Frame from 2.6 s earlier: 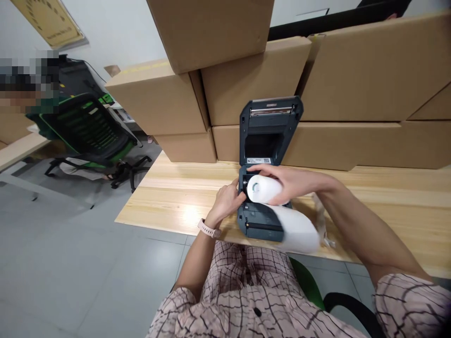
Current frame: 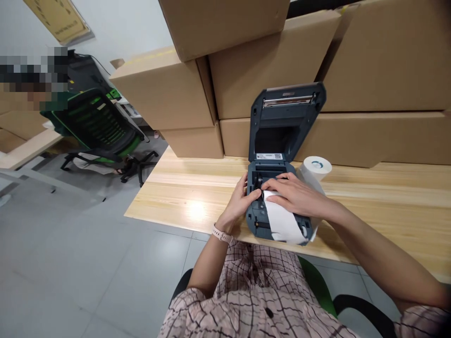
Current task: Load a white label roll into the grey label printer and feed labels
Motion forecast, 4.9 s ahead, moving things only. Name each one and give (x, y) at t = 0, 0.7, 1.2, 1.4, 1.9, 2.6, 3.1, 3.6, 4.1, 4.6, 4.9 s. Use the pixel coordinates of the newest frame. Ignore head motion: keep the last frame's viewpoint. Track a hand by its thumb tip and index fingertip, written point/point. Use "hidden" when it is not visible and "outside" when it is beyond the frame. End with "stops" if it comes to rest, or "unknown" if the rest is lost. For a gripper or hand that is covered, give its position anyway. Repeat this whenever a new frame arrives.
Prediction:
grey label printer: (275, 165) (276, 162) (277, 162) (277, 162) (277, 162) (280, 181) (272, 191) (272, 193) (274, 192) (273, 189) (280, 194)
small white label roll: (272, 197) (273, 193) (277, 194) (279, 196) (283, 194) (292, 210) hidden hidden hidden hidden hidden
left hand: (263, 188)/(257, 171) (266, 187)/(255, 170) (274, 226)/(282, 203) (274, 220)/(279, 218) (272, 222)/(279, 221) (287, 243)/(297, 241) (269, 259)/(272, 247) (274, 218)/(251, 189) (283, 250)/(284, 261) unknown
right hand: (267, 195)/(263, 193) (268, 196)/(270, 197) (270, 195)/(273, 199) (271, 194)/(271, 198) (347, 109)/(344, 107) (329, 197)/(308, 179) (302, 228)/(286, 212) (299, 231)/(284, 216) (303, 231)/(283, 215) (283, 222)/(274, 210) (309, 242)/(302, 208)

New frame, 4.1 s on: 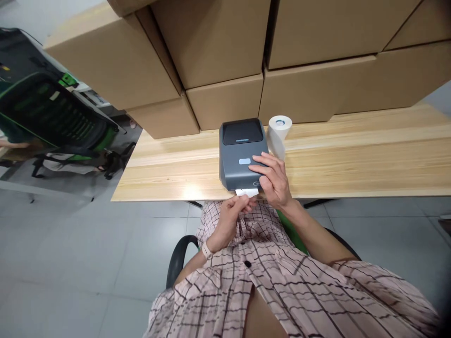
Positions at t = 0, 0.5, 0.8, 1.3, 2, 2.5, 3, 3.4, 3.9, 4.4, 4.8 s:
grey label printer: (243, 155) (242, 153) (243, 153) (241, 130) (241, 127) stops
large white label roll: (279, 129) (279, 129) (279, 129) (279, 129) (279, 129) (279, 129) (279, 129) (279, 129) (289, 118) (240, 149) (239, 152)
small white label roll: hidden hidden hidden (239, 153) (238, 154) (239, 152) (302, 147) (291, 148) stops
right hand: (262, 178)/(247, 169) (246, 174)/(240, 167) (260, 180)/(252, 154) (249, 56)/(246, 27) (242, 155)/(243, 160) (241, 158)/(241, 159) (306, 159)/(297, 145) (303, 145)/(296, 123) (289, 129)/(272, 121) (238, 162)/(236, 148) (234, 161)/(228, 146)

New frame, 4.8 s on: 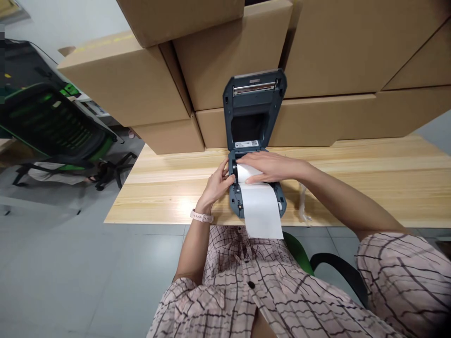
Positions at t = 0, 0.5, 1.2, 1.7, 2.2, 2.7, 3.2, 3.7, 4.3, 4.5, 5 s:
grey label printer: (252, 146) (252, 148) (252, 149) (254, 149) (259, 179) (257, 178) (258, 181) (256, 179) (258, 180) (257, 181) (262, 159)
left hand: (236, 175)/(230, 155) (236, 174)/(231, 156) (240, 179)/(226, 165) (252, 204)/(225, 179) (253, 221)/(220, 185) (250, 193)/(223, 171) (240, 217)/(234, 213) (264, 231)/(261, 238) (224, 196)/(223, 178) (231, 203)/(225, 182) (213, 163)/(213, 139)
right hand: (245, 184)/(237, 167) (243, 221)/(238, 197) (244, 224)/(240, 203) (289, 60)/(273, 53) (287, 189)/(264, 179) (281, 200)/(262, 186) (281, 199)/(262, 186) (270, 197)/(254, 190) (306, 200)/(295, 167) (292, 204)/(282, 176) (312, 165)/(297, 118)

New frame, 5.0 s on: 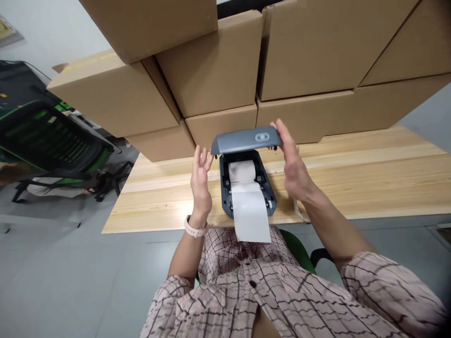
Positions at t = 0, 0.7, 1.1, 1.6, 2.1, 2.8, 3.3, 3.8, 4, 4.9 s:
grey label printer: (245, 161) (241, 151) stops
large white label roll: (242, 172) (242, 172) (240, 172) (290, 150) (274, 147) (272, 151) stops
small white label roll: (298, 175) (298, 175) (298, 175) (298, 175) (298, 175) (325, 177) (244, 182) stops
left hand: (200, 169)/(200, 146) (225, 182)/(223, 168) (225, 183)/(224, 169) (225, 183)/(225, 168) (225, 183)/(226, 169) (226, 183)/(226, 168) (226, 180)/(223, 167) (233, 177)/(230, 164) (234, 177)/(230, 162) (248, 215)/(258, 210)
right hand: (288, 165)/(274, 121) (249, 114)/(249, 101) (241, 181)/(239, 169) (288, 163)/(273, 112) (268, 153)/(273, 126) (328, 181)/(303, 176) (236, 185)/(230, 180) (241, 182)/(239, 181) (241, 181)/(240, 184) (244, 180)/(242, 186)

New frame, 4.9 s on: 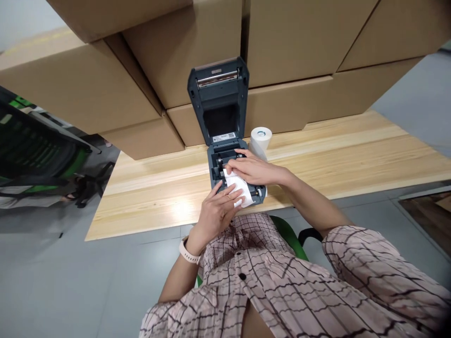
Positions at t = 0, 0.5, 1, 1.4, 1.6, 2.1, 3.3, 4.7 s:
grey label printer: (228, 143) (229, 141) (228, 140) (228, 140) (228, 140) (228, 140) (228, 140) (233, 170)
left hand: (239, 206)/(248, 200) (240, 206)/(249, 200) (242, 207)/(249, 202) (244, 207)/(249, 203) (244, 205)/(250, 202) (244, 206)/(250, 203) (246, 202)/(248, 191) (225, 188)/(208, 170)
right hand: (234, 171)/(231, 178) (247, 57)/(245, 49) (242, 100)/(234, 95) (228, 158)/(220, 163) (229, 160)/(216, 163) (230, 159)/(214, 162) (232, 159)/(214, 164) (251, 190)/(234, 178)

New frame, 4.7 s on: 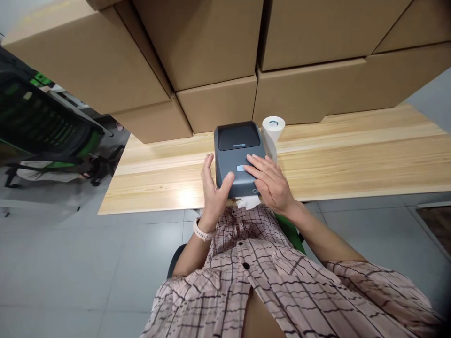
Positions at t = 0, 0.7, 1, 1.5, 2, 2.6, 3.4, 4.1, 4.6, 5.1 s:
grey label printer: (240, 160) (240, 161) (239, 160) (242, 160) (238, 136) (239, 132) (240, 137) (239, 138) (237, 130) (236, 131)
large white label roll: (272, 131) (272, 131) (272, 131) (272, 131) (272, 131) (272, 131) (272, 131) (251, 143) (236, 151) (236, 154)
small white label roll: hidden hidden hidden hidden (239, 163) (238, 162) (293, 154) (289, 156) stops
left hand: (230, 176)/(213, 157) (243, 199)/(253, 217) (255, 200)/(248, 216) (203, 182)/(204, 175) (227, 159)/(218, 146) (224, 162)/(217, 143) (222, 162)/(218, 145) (220, 164)/(214, 141) stops
right hand: (255, 180)/(240, 167) (261, 184)/(244, 165) (255, 182)/(240, 169) (272, 181)/(257, 156) (256, 54)/(256, 13) (233, 161)/(228, 162) (292, 157)/(286, 141) unknown

